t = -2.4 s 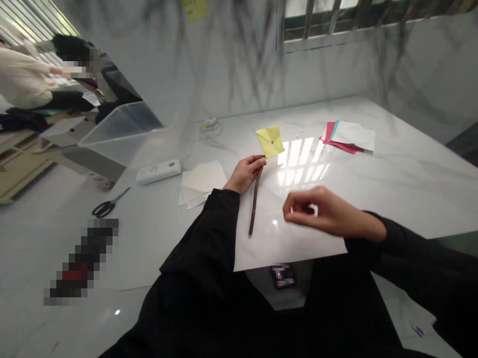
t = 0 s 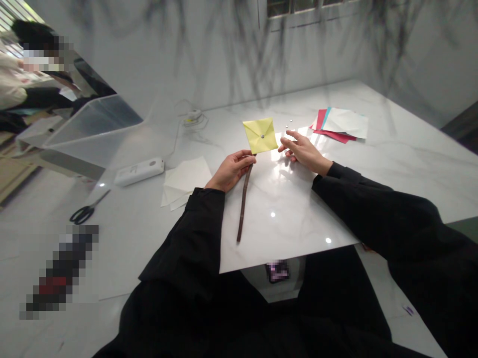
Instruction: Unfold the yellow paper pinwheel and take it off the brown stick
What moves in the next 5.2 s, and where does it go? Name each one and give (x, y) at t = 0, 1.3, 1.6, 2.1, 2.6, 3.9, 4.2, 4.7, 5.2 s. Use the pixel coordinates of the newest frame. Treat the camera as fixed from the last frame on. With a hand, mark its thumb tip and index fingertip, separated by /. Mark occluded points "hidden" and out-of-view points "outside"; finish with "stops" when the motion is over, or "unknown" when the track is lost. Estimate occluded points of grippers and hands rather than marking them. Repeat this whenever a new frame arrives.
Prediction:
yellow paper pinwheel: (261, 135) (260, 136) (259, 135) (260, 136) (263, 139) (261, 137) (260, 136) (250, 127) (232, 126)
brown stick: (243, 199) (244, 200) (245, 199) (245, 199) (245, 201) (243, 200) (244, 201) (250, 192) (263, 180)
small metal pin: (262, 136) (261, 137) (261, 136) (261, 136) (264, 139) (262, 139) (261, 138) (251, 126) (233, 124)
left hand: (258, 160)/(255, 156) (257, 159)/(254, 155) (257, 159)/(254, 157) (257, 159)/(253, 155) (259, 161)/(256, 157) (258, 160)/(255, 156) (258, 160)/(255, 156) (252, 151)/(249, 150) (249, 146)/(242, 148)
right hand: (279, 136)/(279, 135) (271, 174)/(264, 176) (278, 156)/(275, 158) (274, 161)/(271, 162) (285, 153)/(285, 127) (273, 170)/(270, 170) (277, 177)/(266, 177) (271, 162)/(270, 161) (247, 161)/(250, 168)

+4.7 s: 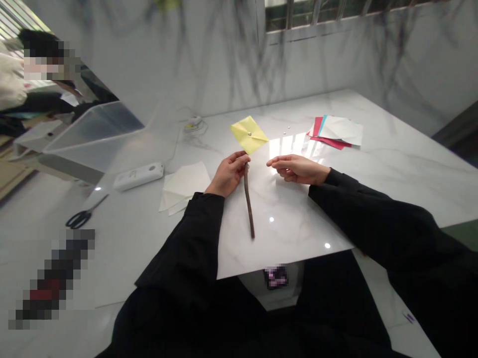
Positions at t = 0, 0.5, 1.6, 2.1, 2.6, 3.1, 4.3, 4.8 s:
yellow paper pinwheel: (249, 134) (232, 133) (233, 146) (242, 153) (244, 152) (250, 148) (250, 153) (251, 156)
brown stick: (248, 197) (260, 186) (265, 201) (267, 210) (255, 218) (255, 206) stops
small metal pin: (249, 133) (232, 131) (233, 145) (240, 151) (245, 150) (251, 148) (249, 153) (253, 156)
left hand: (251, 157)/(247, 156) (247, 152)/(241, 154) (231, 143)/(233, 142) (238, 146)/(242, 149) (246, 152)/(245, 153) (235, 142)/(239, 147) (248, 156)/(245, 151) (254, 159)/(250, 153)
right hand: (269, 168)/(268, 167) (246, 167)/(248, 174) (248, 181)/(249, 187) (252, 151)/(253, 160) (254, 158)/(254, 156) (257, 152)/(264, 153) (255, 154)/(256, 139) (252, 158)/(254, 155)

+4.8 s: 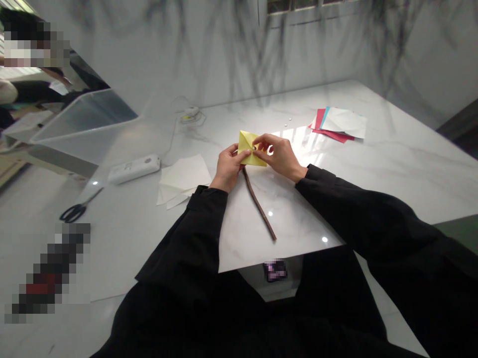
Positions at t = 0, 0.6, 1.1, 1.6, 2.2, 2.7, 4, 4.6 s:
yellow paper pinwheel: (251, 148) (251, 150) (244, 148) (244, 149) (252, 140) (247, 141) (247, 139) hidden
small metal pin: (253, 148) (253, 152) hidden hidden (283, 121) stops
left hand: (254, 151)/(250, 146) (254, 151)/(248, 148) (235, 142)/(232, 142) (237, 144)/(231, 139) (248, 147)/(239, 137) (232, 142)/(224, 140) (229, 147)/(227, 131) unknown
right hand: (253, 150)/(254, 147) (253, 151)/(255, 153) (278, 146)/(275, 147) (264, 137)/(263, 129) (263, 130)/(264, 144) (262, 146)/(265, 140) (265, 140)/(260, 134) (261, 139)/(261, 134)

